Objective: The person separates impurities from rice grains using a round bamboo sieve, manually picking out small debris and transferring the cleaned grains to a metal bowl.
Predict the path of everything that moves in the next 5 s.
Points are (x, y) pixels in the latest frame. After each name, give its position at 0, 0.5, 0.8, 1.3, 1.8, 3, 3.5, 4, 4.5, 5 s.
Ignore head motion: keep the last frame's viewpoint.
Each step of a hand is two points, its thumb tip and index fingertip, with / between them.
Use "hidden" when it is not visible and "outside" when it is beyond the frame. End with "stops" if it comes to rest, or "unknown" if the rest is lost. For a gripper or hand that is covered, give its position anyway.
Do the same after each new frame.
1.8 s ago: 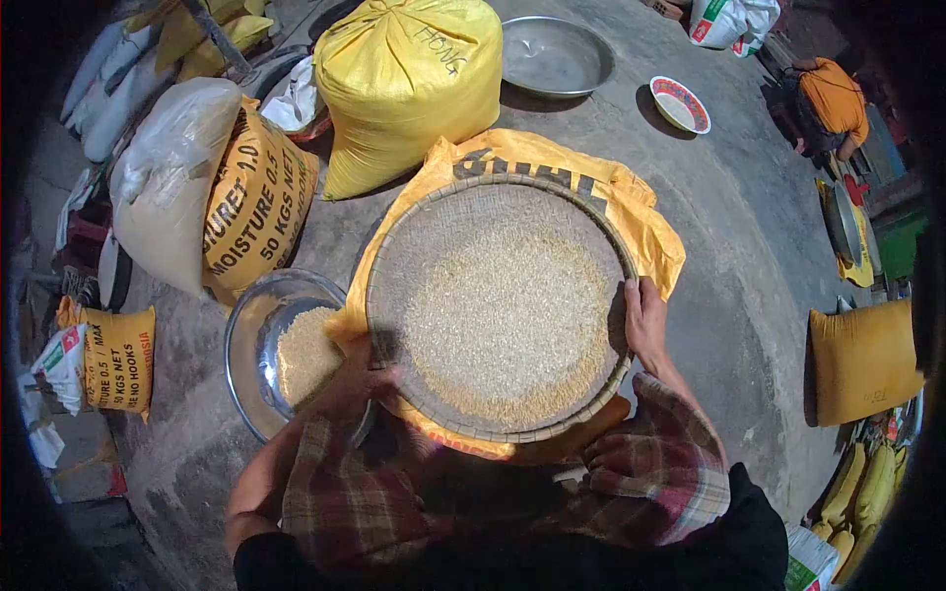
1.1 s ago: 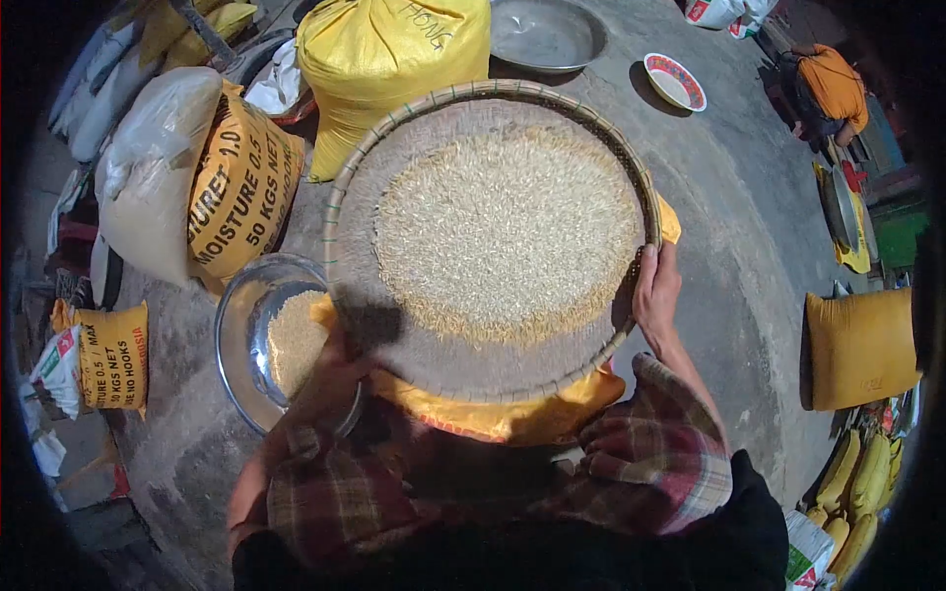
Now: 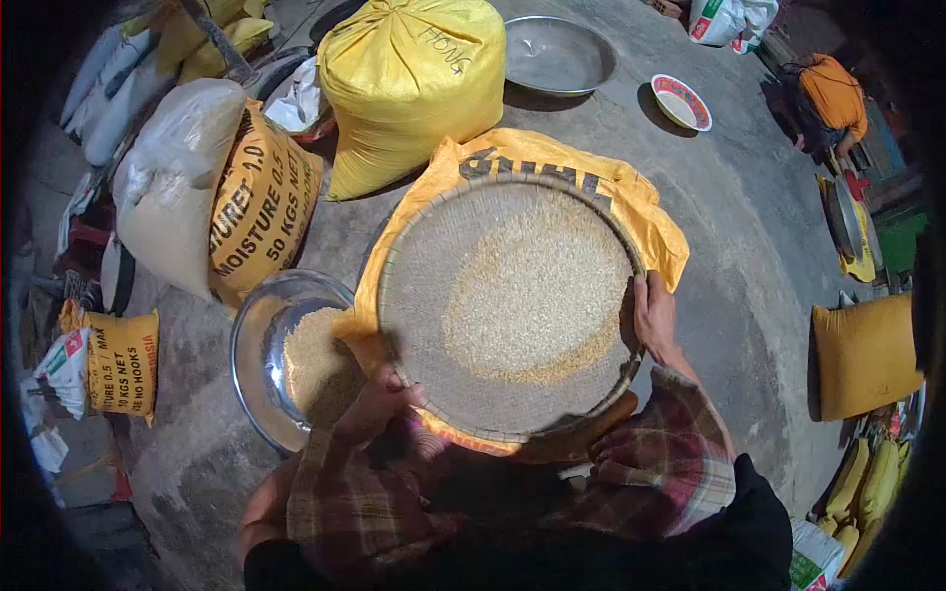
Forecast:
round bamboo sieve with rice: (511, 307) (506, 303) (513, 291) (521, 272) (528, 281) (521, 280) (513, 282) (494, 291) (503, 289) (509, 286)
left hand: (421, 394)/(423, 383) (413, 393)/(408, 368) (419, 374)/(416, 349) (423, 347)/(420, 318) (444, 342)/(451, 321) (454, 355)/(460, 328) (453, 357)/(460, 331) (454, 358)/(457, 329) (459, 362)/(469, 339) (455, 359)/(458, 329)
right hand: (642, 278)/(646, 284) (638, 278)/(642, 286) (641, 263)/(646, 268) (651, 253)/(653, 260) (641, 257)/(649, 248) (523, 206)/(544, 186) (511, 199)/(501, 211) (372, 287)/(370, 305) (401, 291)/(398, 286) (471, 237)/(475, 218)

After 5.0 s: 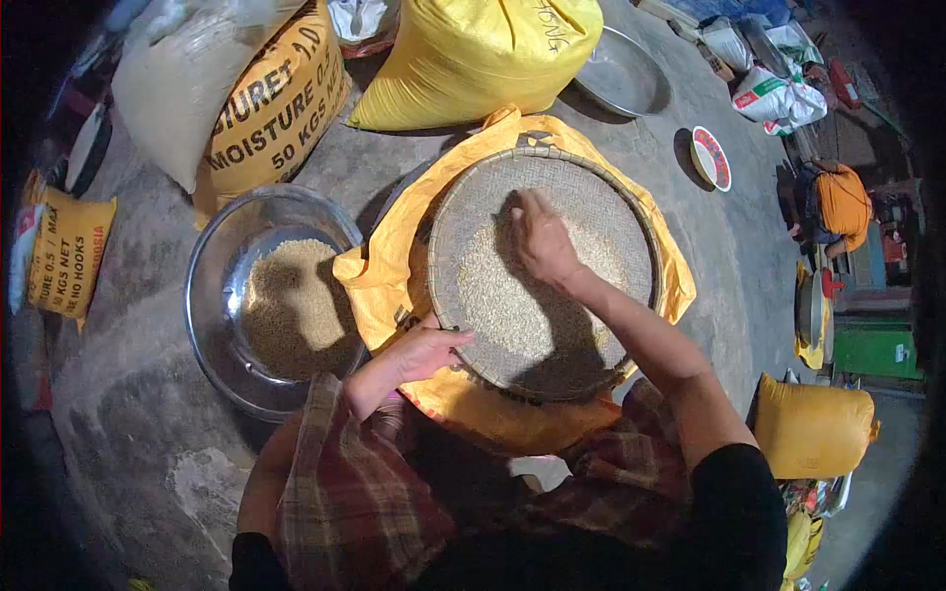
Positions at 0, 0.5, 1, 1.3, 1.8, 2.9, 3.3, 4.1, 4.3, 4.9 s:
round bamboo sieve with rice: (544, 275) (544, 274) (544, 273) (543, 274) (541, 274) (539, 274) (534, 276) (523, 283) (520, 292) (536, 280)
left hand: (470, 335)/(472, 303) (469, 335)/(472, 302) (470, 334)/(473, 304) (470, 333)/(475, 307) (471, 333)/(475, 302) (470, 332)/(474, 303) (470, 334)/(477, 308) (474, 335)/(492, 335) (476, 343)/(494, 333) (472, 341)/(474, 308)
right hand: (519, 214)/(526, 195) (527, 219)/(527, 196) (484, 223)/(489, 212) (503, 221)/(506, 213) (538, 198)/(528, 199) (537, 210)/(535, 215) (510, 211)/(501, 227) (429, 275)/(430, 275) (492, 304)/(481, 286) (546, 262)/(549, 245)

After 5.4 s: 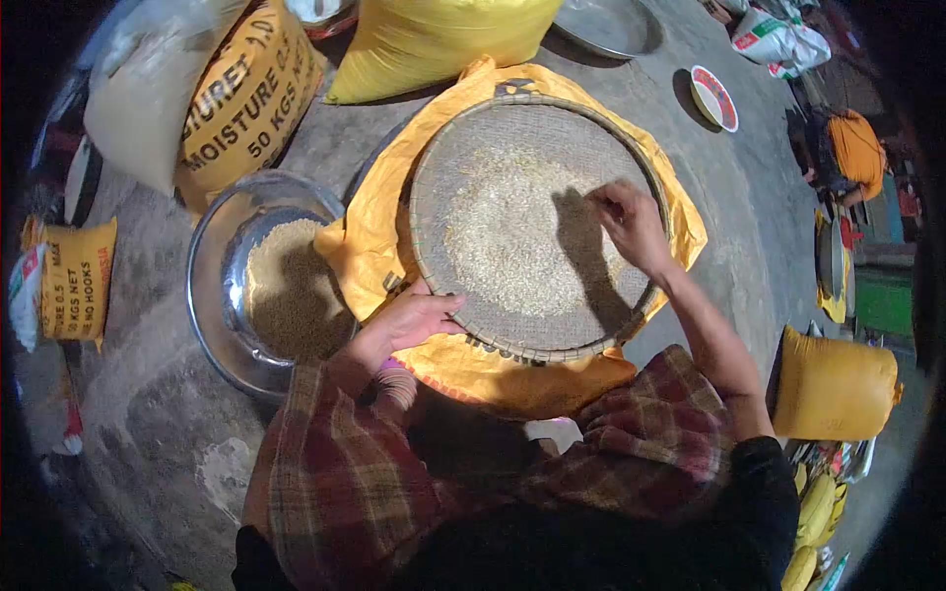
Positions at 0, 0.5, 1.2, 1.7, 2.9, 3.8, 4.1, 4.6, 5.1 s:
round bamboo sieve with rice: (538, 228) (545, 228) (544, 228) (521, 275) (521, 243) (540, 224) (542, 225) (548, 224) (531, 224)
left hand: (461, 299)/(463, 268) (455, 298)/(458, 278) (455, 297)/(465, 280) (441, 358)/(437, 327) (471, 322)/(491, 310) (452, 314)/(472, 300) (462, 311)/(465, 272) (459, 310)/(465, 277) (427, 343)/(440, 333)
right hand: (591, 213)/(591, 196) (577, 252)/(561, 233) (576, 282)/(572, 264) (581, 267)/(576, 253) (549, 204)/(548, 219) (359, 279)/(367, 278) (597, 202)/(601, 194) (542, 250)/(532, 223) (594, 208)/(600, 198)

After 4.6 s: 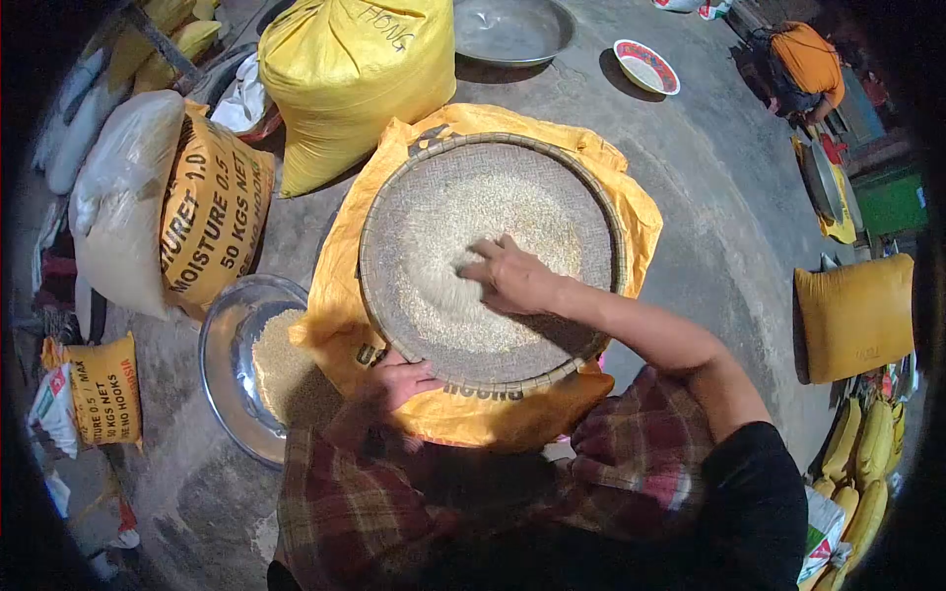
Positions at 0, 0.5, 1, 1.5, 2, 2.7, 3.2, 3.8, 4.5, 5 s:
round bamboo sieve with rice: (491, 262) (488, 262) (499, 260) (504, 261) (499, 256) (491, 255) (486, 259) (488, 258) (490, 259) (470, 262)
left hand: (425, 365)/(429, 333) (416, 397)/(428, 385) (430, 372)/(436, 344) (419, 363)/(426, 348) (402, 349)/(403, 311) (387, 340)/(391, 302) (391, 347)/(393, 320) (391, 349)/(394, 314) (393, 350)/(393, 317) (376, 333)/(375, 303)
right hand: (485, 291)/(469, 268) (517, 238)/(522, 225) (591, 212)/(598, 207) (599, 207)/(605, 210) (604, 209)/(605, 218) (599, 214)/(599, 219) (598, 221)/(599, 234) (596, 220)/(598, 234) (598, 219)/(599, 216) (595, 215)/(587, 223)

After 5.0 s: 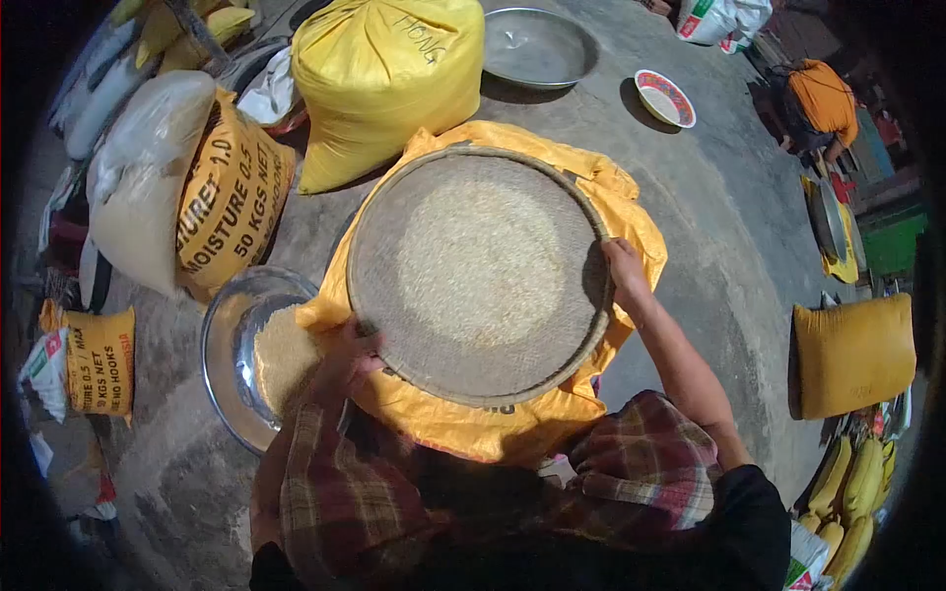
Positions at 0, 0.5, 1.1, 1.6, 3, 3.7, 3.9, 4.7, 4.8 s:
round bamboo sieve with rice: (480, 275) (447, 248) (443, 288) (476, 340) (456, 323) (466, 319) (460, 332) (468, 318) (470, 332)
left hand: (383, 334)/(384, 306) (360, 356)/(347, 316) (363, 368)/(353, 331) (384, 378)/(382, 344) (365, 381)/(365, 344) (369, 365)/(368, 340) (364, 377)/(366, 344) (378, 378)/(374, 343) (378, 383)/(376, 352)
right hand: (604, 239)/(595, 247) (635, 230)/(614, 228) (626, 269)/(609, 271) (626, 282)/(616, 290) (615, 281)/(606, 288) (612, 282)/(604, 289) (624, 293)/(613, 300) (626, 289)/(616, 289) (624, 298)/(613, 300)

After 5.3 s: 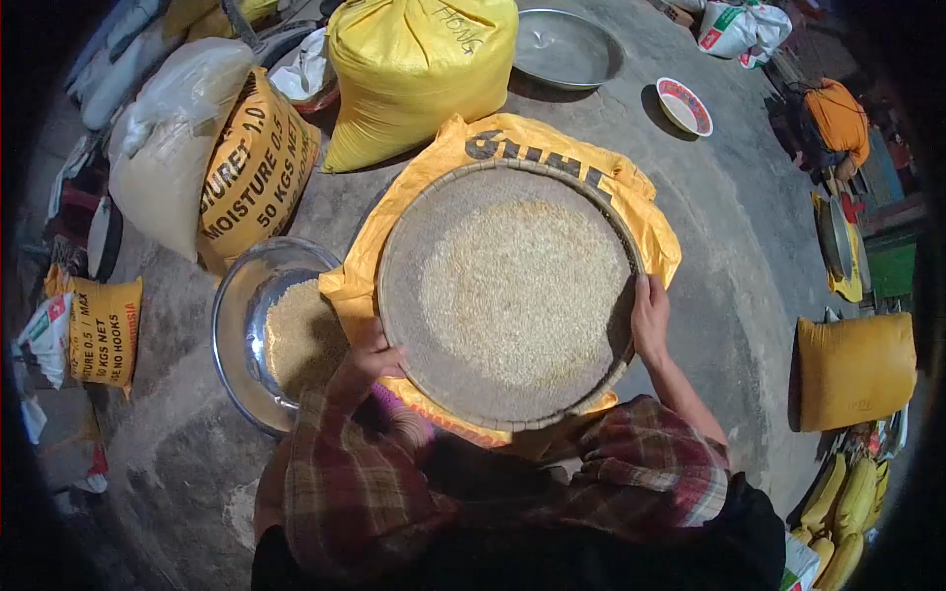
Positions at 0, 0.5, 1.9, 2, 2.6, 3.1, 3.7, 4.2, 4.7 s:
round bamboo sieve with rice: (510, 293) (506, 306) (490, 267) stops
left hand: (406, 353)/(406, 320) (397, 352)/(397, 326) (389, 301)/(373, 280) (390, 303)/(375, 281) (457, 403)/(483, 388) (457, 367)/(478, 350) (510, 263)/(519, 248) (461, 186)/(457, 183) (472, 212)/(466, 206)
right hand: (644, 277)/(637, 282) (640, 284)/(629, 293) (604, 264)/(614, 266) (605, 264)/(614, 265) (601, 281)/(607, 276) (597, 268)/(597, 260) (582, 226)/(579, 218) (538, 207)/(538, 198) (546, 202)/(550, 200)

